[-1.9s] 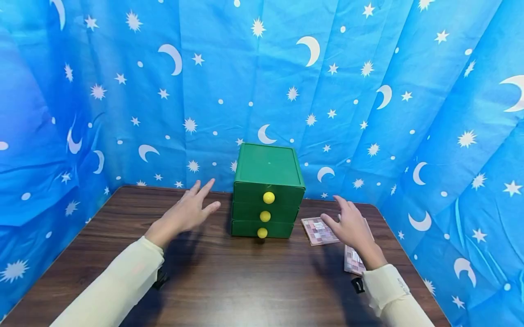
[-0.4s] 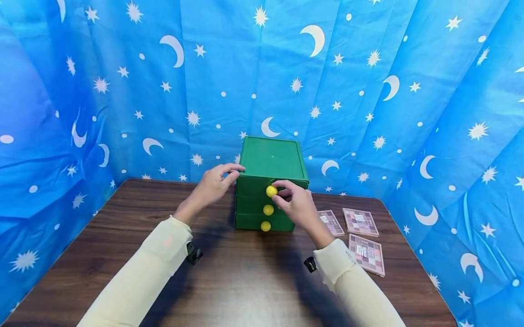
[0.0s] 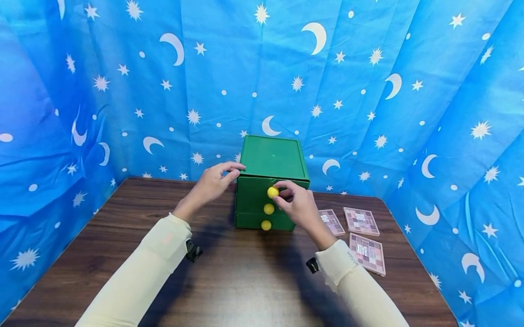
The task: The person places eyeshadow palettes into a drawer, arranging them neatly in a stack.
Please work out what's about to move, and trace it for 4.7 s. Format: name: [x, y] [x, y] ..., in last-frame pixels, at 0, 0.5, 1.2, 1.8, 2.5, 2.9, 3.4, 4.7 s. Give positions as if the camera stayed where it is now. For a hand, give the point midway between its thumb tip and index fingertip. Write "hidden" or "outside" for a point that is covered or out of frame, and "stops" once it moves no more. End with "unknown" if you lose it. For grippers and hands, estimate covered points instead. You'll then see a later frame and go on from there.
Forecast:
green drawer with yellow knob: [273, 188] [273, 197] [272, 209] [272, 215] stops
pink eyeshadow palette: [327, 223] [327, 223] [327, 223] [327, 223] [327, 223] [323, 225] [323, 225] [300, 185]
right hand: [262, 192] [262, 202] [262, 219] [303, 194] [313, 210] [307, 223] [306, 221] [291, 186]

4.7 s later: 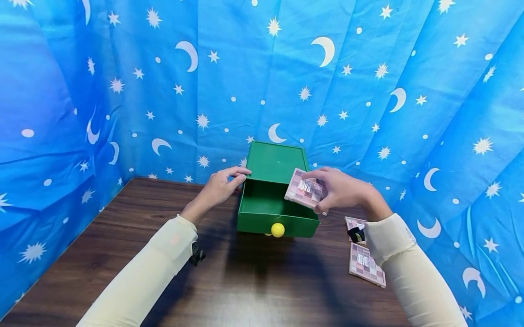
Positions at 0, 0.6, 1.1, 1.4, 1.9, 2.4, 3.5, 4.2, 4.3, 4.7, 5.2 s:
pink eyeshadow palette: [306, 190] [291, 198] [293, 204] [287, 212] stops
pink eyeshadow palette: [368, 265] [368, 265] [368, 265] [368, 265] [368, 265] [368, 265] [367, 262] [369, 251] [367, 247] [358, 232] [349, 214]
right hand: [296, 191] [283, 201] [286, 203] [296, 197] [327, 209] [345, 235] [345, 255] [349, 242] [348, 238] [341, 228] [334, 213]

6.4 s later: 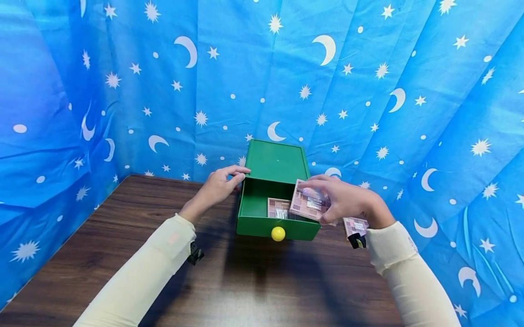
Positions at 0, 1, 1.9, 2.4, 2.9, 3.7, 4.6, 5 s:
pink eyeshadow palette: [309, 201] [290, 210] stops
pink eyeshadow palette: [359, 229] [359, 229] [359, 229] [359, 229] [359, 229] [359, 229] [357, 225] [353, 219]
right hand: [296, 201] [287, 196] [322, 198] [336, 205] [343, 214] [342, 229] [344, 224] [340, 219]

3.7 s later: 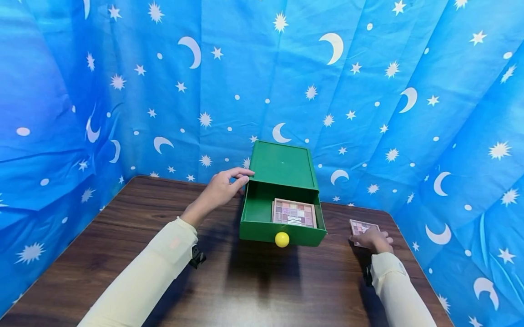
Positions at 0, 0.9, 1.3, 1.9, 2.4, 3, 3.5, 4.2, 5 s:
pink eyeshadow palette: [367, 234] [365, 229] [361, 224] [350, 210] [345, 203] [321, 202] [300, 207] [291, 213] [293, 210]
right hand: [349, 233] [351, 228] [347, 222] [338, 213] [336, 204] [312, 205] [294, 210] [289, 204] [278, 235]

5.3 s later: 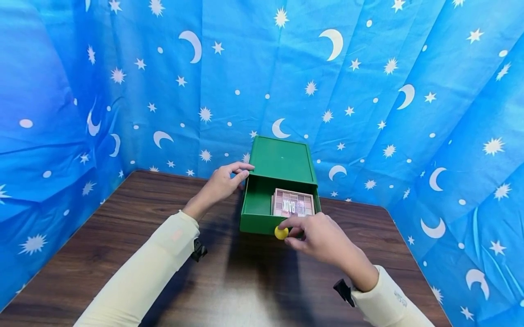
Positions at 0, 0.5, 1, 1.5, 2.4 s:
green drawer with yellow knob: [282, 220] [282, 219] [280, 216] [280, 210] [280, 198]
right hand: [271, 233] [268, 233] [267, 229] [268, 221] [268, 204]

